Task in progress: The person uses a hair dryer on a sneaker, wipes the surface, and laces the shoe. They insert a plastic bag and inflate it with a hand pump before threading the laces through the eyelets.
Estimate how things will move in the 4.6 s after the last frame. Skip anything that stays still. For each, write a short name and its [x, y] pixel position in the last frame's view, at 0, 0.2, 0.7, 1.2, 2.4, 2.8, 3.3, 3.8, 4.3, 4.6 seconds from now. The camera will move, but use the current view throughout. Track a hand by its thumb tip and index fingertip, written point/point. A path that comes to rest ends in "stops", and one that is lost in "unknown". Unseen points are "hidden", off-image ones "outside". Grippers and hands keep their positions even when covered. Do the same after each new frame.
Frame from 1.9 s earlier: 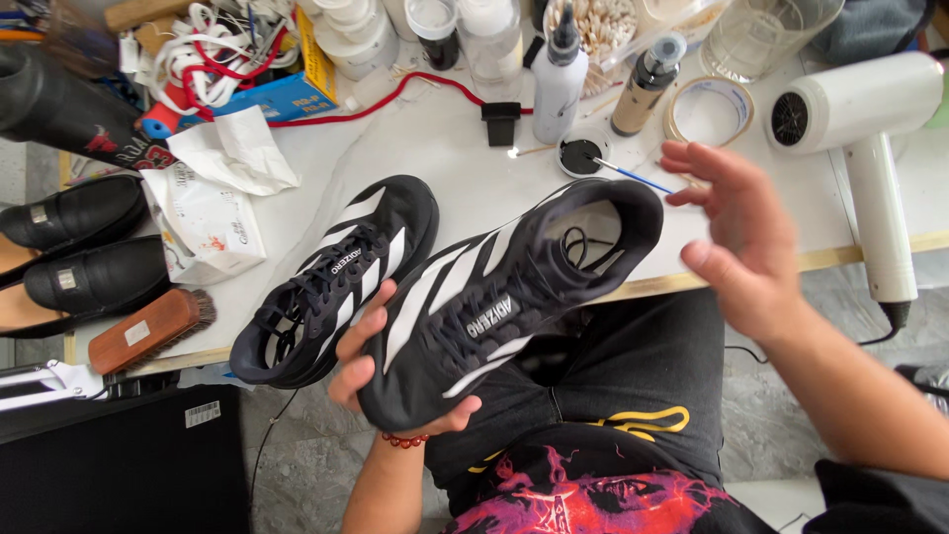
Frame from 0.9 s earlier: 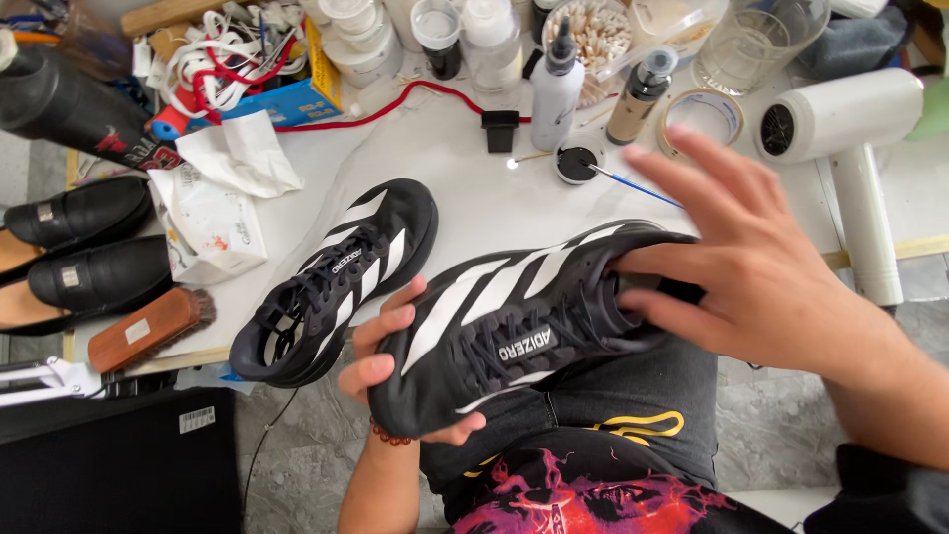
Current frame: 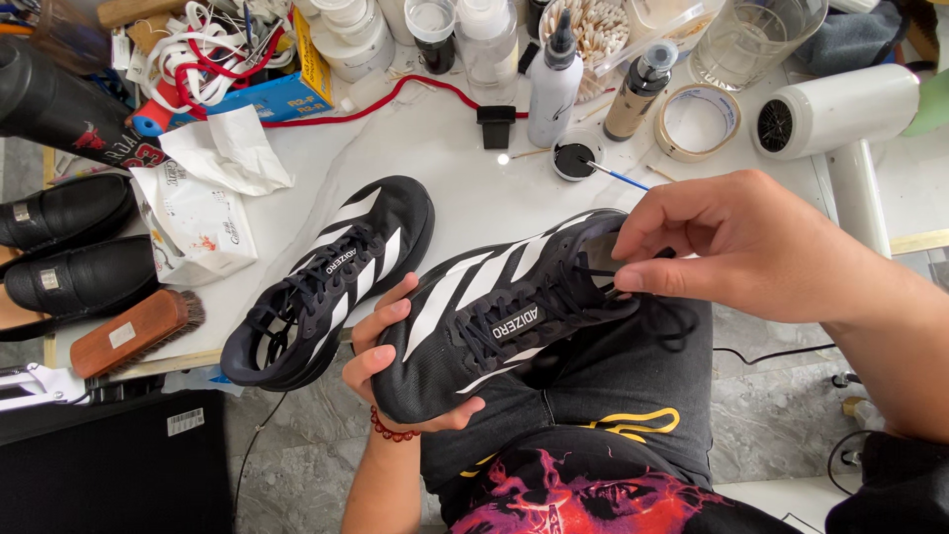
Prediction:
black sneaker with white stripes: [512, 311] [504, 311] [475, 302] [500, 275] [467, 313] [478, 303] [493, 298] [500, 300] [457, 318] [447, 324]
left hand: [486, 401]/[391, 348] [483, 404]/[386, 356] [484, 391]/[387, 357] [504, 279]/[484, 237] [345, 353]/[355, 300] [520, 313]/[473, 247] [535, 293]/[500, 261] [498, 271]/[495, 262] [403, 223]/[414, 213] [359, 198]/[323, 125]
right hand: [638, 287]/[627, 265] [632, 302]/[609, 267] [553, 264]/[514, 210] [530, 264]/[515, 254] [493, 276]/[481, 254] [471, 222]/[493, 257] [473, 170]/[486, 224] [588, 141]/[556, 110] [514, 310]/[504, 277] [474, 306]/[470, 288]

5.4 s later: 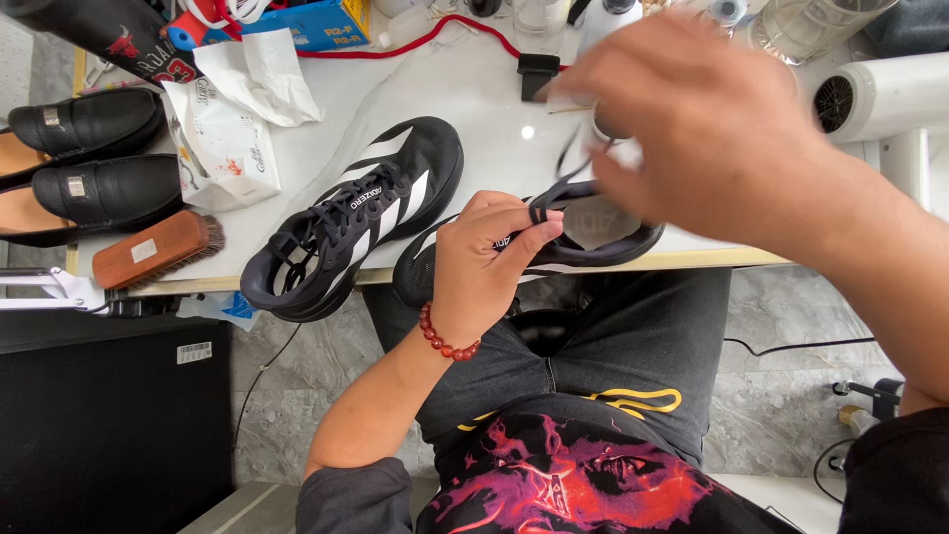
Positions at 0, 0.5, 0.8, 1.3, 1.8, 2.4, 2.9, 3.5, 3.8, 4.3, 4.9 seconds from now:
black sneaker with white stripes: [549, 246] [547, 251] [546, 254] [530, 251] [553, 230] [573, 229] [565, 247] [537, 249] [526, 252] [528, 262] [527, 254]
left hand: [555, 229]/[555, 216] [545, 230]/[546, 222] [539, 226]/[539, 224] [512, 206]/[539, 197] [553, 256]/[568, 188] [578, 257]/[589, 216] [543, 251]/[575, 225] [513, 239]/[522, 221] [512, 227]/[517, 212] [540, 241]/[550, 214] [555, 225]/[555, 202]
right hand: [603, 144]/[576, 105] [556, 194]/[534, 188] [552, 217]/[522, 206] [553, 214]/[543, 178] [638, 278]/[621, 252] [547, 354]/[567, 348] [583, 210]/[585, 183] [577, 214]/[565, 135] [553, 235]/[538, 134] [555, 190]/[523, 161] [628, 99]/[560, 119]

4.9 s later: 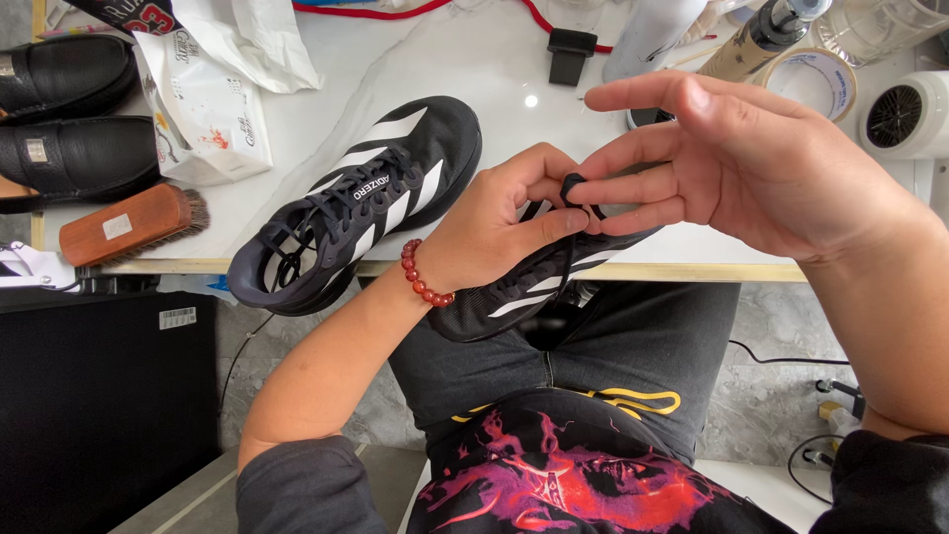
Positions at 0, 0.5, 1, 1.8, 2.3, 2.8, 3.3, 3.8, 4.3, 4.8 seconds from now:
black sneaker with white stripes: [549, 260] [561, 255] [552, 253] [546, 241] [555, 239] [556, 241] [554, 252] [565, 258] [568, 255] [574, 245]
left hand: [582, 226]/[583, 197] [588, 229]/[582, 225] [583, 222]/[580, 221] [535, 186]/[522, 171] [552, 312]/[517, 191] [543, 308]/[512, 211] [520, 321]/[491, 220] [516, 326]/[471, 248] [515, 318]/[469, 244] [514, 313]/[473, 246]
right hand: [695, 90]/[598, 102] [597, 164]/[584, 134] [570, 133]/[544, 107] [625, 173]/[615, 157] [598, 218]/[575, 153] [624, 199]/[608, 139] [585, 223]/[559, 127] [618, 217]/[559, 167] [622, 203]/[562, 161] [717, 234]/[696, 218]

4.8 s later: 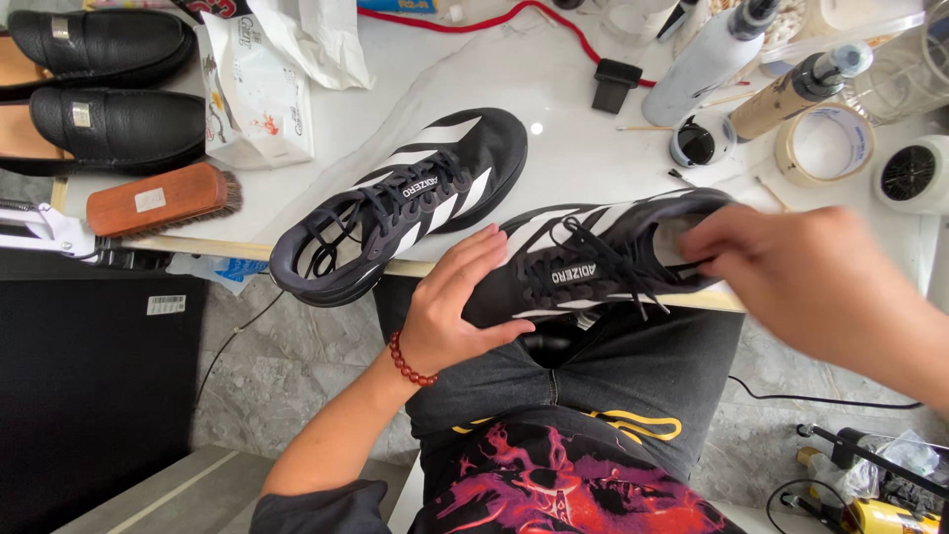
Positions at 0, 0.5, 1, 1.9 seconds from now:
black sneaker with white stripes: [596, 260] [617, 256] [618, 258] [610, 259]
left hand: [534, 318]/[504, 248] [541, 333]/[522, 283] [552, 321]/[531, 259] [549, 313]/[547, 228]
right hand: [728, 262]/[708, 247] [679, 272]/[677, 291] [619, 305]/[683, 327] [624, 270]/[683, 304]

